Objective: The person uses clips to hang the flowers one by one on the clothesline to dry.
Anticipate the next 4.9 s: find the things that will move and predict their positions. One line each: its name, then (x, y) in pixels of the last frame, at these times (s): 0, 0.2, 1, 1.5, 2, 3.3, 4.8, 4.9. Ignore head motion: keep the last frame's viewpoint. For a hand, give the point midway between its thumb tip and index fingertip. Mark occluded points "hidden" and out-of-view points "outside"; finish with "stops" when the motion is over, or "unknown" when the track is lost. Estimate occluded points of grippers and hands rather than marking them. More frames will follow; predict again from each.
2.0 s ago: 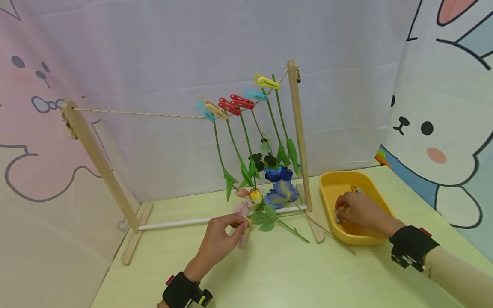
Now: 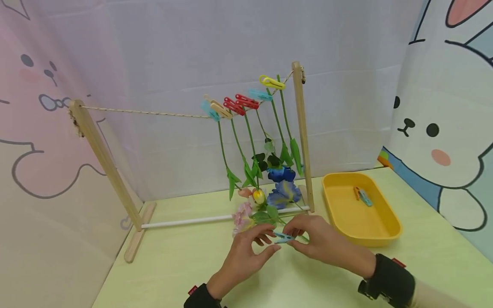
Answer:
pale blue clothespin: (283, 238) (277, 239) (270, 238) (269, 239) (268, 241) (261, 236) (208, 171) (205, 164)
pink ruffled flower with thin stem: (257, 218) (257, 218) (257, 218) (256, 217) (260, 223) (305, 263) (244, 213) (242, 210)
left hand: (278, 237) (275, 238) (267, 238) (267, 239) (266, 241) (256, 236) (199, 170) (195, 163)
right hand: (285, 240) (279, 242) (295, 224) (288, 218) (288, 224) (279, 224) (224, 178) (222, 174)

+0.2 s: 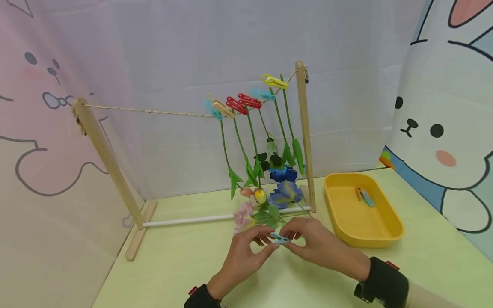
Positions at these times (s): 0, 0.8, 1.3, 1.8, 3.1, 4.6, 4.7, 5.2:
pale blue clothespin: (279, 239) (272, 237) (271, 239) (270, 241) (263, 236) (210, 170) (207, 163) (197, 128)
pink ruffled flower with thin stem: (258, 217) (258, 217) (258, 217) (261, 223) (308, 263) (246, 213) (244, 210) (231, 185)
left hand: (276, 238) (269, 238) (269, 239) (268, 241) (258, 235) (201, 169) (198, 162) (187, 124)
right hand: (281, 242) (297, 224) (290, 218) (289, 224) (280, 224) (227, 177) (224, 173) (213, 150)

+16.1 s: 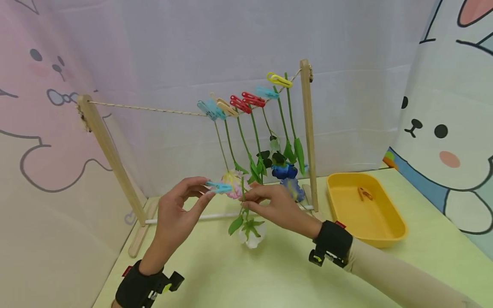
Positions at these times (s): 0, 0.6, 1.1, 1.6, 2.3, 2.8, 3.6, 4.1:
light blue clothespin: (220, 187) (198, 158) (182, 131) (181, 112) (195, 110) stops
white rose with leafy stem: (246, 216) (226, 201) (208, 185) (208, 170) (215, 162) stops
left hand: (211, 190) (188, 158) (170, 130) (171, 109) (186, 103) (190, 105) (198, 130) (236, 198)
right hand: (242, 204) (218, 182) (201, 166) (200, 150) (206, 143) (211, 146) (284, 173) (329, 185)

